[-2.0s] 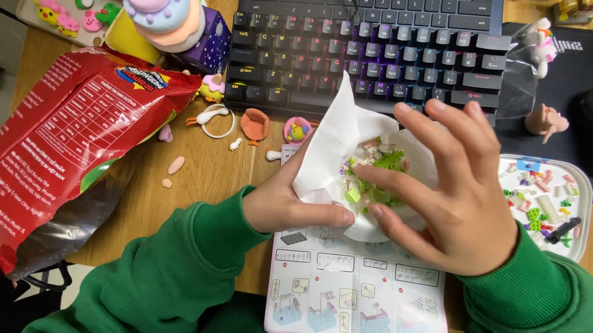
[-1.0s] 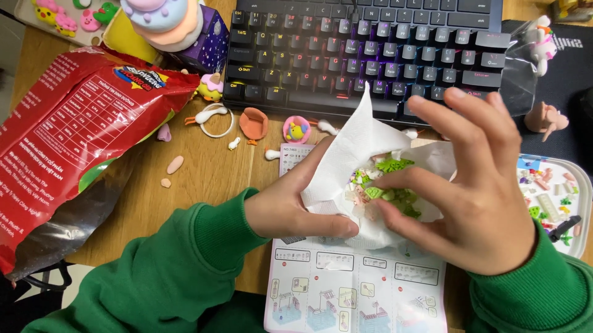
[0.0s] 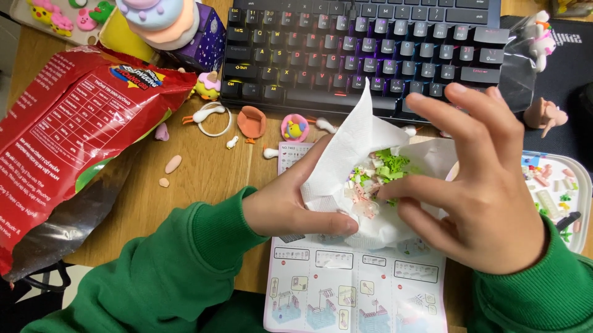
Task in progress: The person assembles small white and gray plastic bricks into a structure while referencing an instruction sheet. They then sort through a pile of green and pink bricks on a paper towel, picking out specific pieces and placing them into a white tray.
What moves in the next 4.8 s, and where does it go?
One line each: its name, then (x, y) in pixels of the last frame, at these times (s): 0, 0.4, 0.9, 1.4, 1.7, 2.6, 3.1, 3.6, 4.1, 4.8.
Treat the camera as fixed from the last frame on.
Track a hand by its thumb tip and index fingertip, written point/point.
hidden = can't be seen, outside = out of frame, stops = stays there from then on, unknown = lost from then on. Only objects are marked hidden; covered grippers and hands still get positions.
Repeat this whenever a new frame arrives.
white paper towel holding green and pink bricks: (372, 179) (369, 182) (317, 128) (302, 121) (316, 116) (310, 112) (319, 111) (321, 110) (325, 120) (248, 69)
left hand: (350, 226)/(362, 145) (351, 228)/(364, 142) (318, 173)/(314, 99) (310, 158)/(303, 84) (309, 161)/(306, 93) (304, 156)/(302, 94) (307, 157)/(305, 99) (308, 163)/(308, 100) (308, 170)/(307, 103) (241, 114)/(216, 34)
right hand: (395, 189)/(390, 194) (377, 216)/(379, 206) (335, 149)/(345, 136) (318, 134)/(326, 128) (362, 108)/(375, 101) (341, 216)/(337, 208) (342, 215)/(339, 203) (354, 217)/(352, 205) (515, 192)/(511, 184) (501, 178)/(494, 169)

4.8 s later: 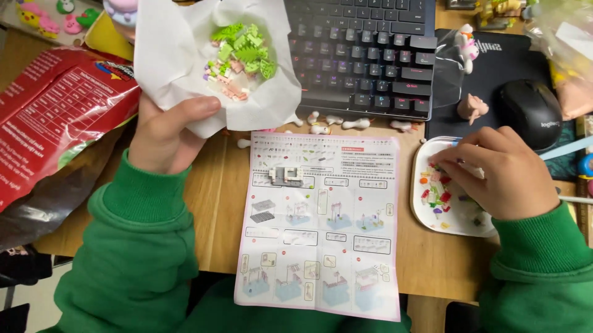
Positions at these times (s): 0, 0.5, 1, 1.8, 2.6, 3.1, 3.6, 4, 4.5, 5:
white paper towel holding green and pink bricks: (222, 65) (200, 55) (150, 57) (167, 70) (172, 63) (224, 86) (302, 149) (291, 142) (288, 142) (265, 117)
left hand: (216, 101)/(195, 36) (193, 94)/(171, 35) (146, 90)/(122, 36) (158, 96)/(139, 47) (167, 103)/(138, 40) (218, 129)/(203, 61) (286, 190)/(294, 124) (273, 186)/(252, 96) (271, 179)/(271, 116) (247, 161)/(237, 91)
right hand: (444, 165)/(438, 157) (440, 164)/(443, 156) (434, 162)/(442, 154) (379, 193)/(386, 181) (309, 210)/(316, 201) (366, 227)/(369, 221) (459, 182)/(461, 172) (464, 188)/(462, 174) (462, 176)/(464, 166) (460, 168)/(466, 164)

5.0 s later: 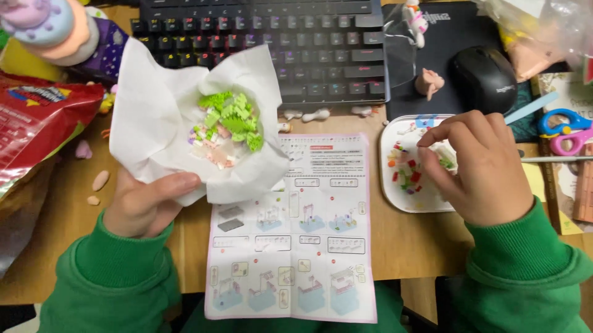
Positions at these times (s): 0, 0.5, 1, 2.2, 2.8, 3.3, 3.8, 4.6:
white paper towel holding green and pink bricks: (208, 128) (157, 108) (151, 107) (160, 107) (167, 111) (120, 141) (102, 227) (327, 187)
tiny purple brick: hidden (314, 174) (309, 189) (280, 195) (280, 195) (280, 195) (280, 195) hidden
left hand: (195, 180)/(173, 103) (152, 158)/(128, 90) (150, 155)/(122, 87) (154, 154)/(136, 99) (161, 159)/(136, 97) (113, 196)/(88, 123) (77, 264)/(63, 219) (302, 235)/(310, 158)
right hand: (421, 149)/(426, 145) (319, 177)/(317, 175) (312, 189)/(309, 188) (342, 172)/(339, 164) (423, 166)/(424, 153) (427, 179)/(426, 167) (467, 180)/(465, 167) (359, 219)/(351, 207)

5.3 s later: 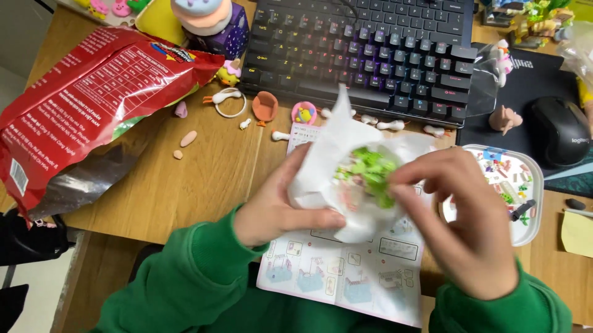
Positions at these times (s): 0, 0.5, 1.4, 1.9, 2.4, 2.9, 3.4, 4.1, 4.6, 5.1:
white paper towel holding green and pink bricks: (357, 176) (274, 162) (308, 188) (295, 178) (298, 182) (301, 181) (298, 165) (306, 165) (295, 165) (306, 177)
left hand: (336, 222)/(335, 150) (268, 205)/(260, 157) (307, 235)/(303, 167) (283, 224)/(273, 161) (285, 227)/(276, 166) (301, 228)/(293, 163) (297, 210)/(285, 148) (292, 210)/(282, 151) (286, 205)/(275, 150) (291, 221)/(285, 159)
right hand: (396, 191)/(395, 181) (376, 229)/(373, 208) (298, 209)/(309, 206) (361, 206)/(370, 196) (354, 225)/(348, 206) (308, 207)/(316, 199) (300, 189)/(305, 179) (350, 190)/(347, 182) (371, 209)/(367, 206) (346, 216)/(341, 200)

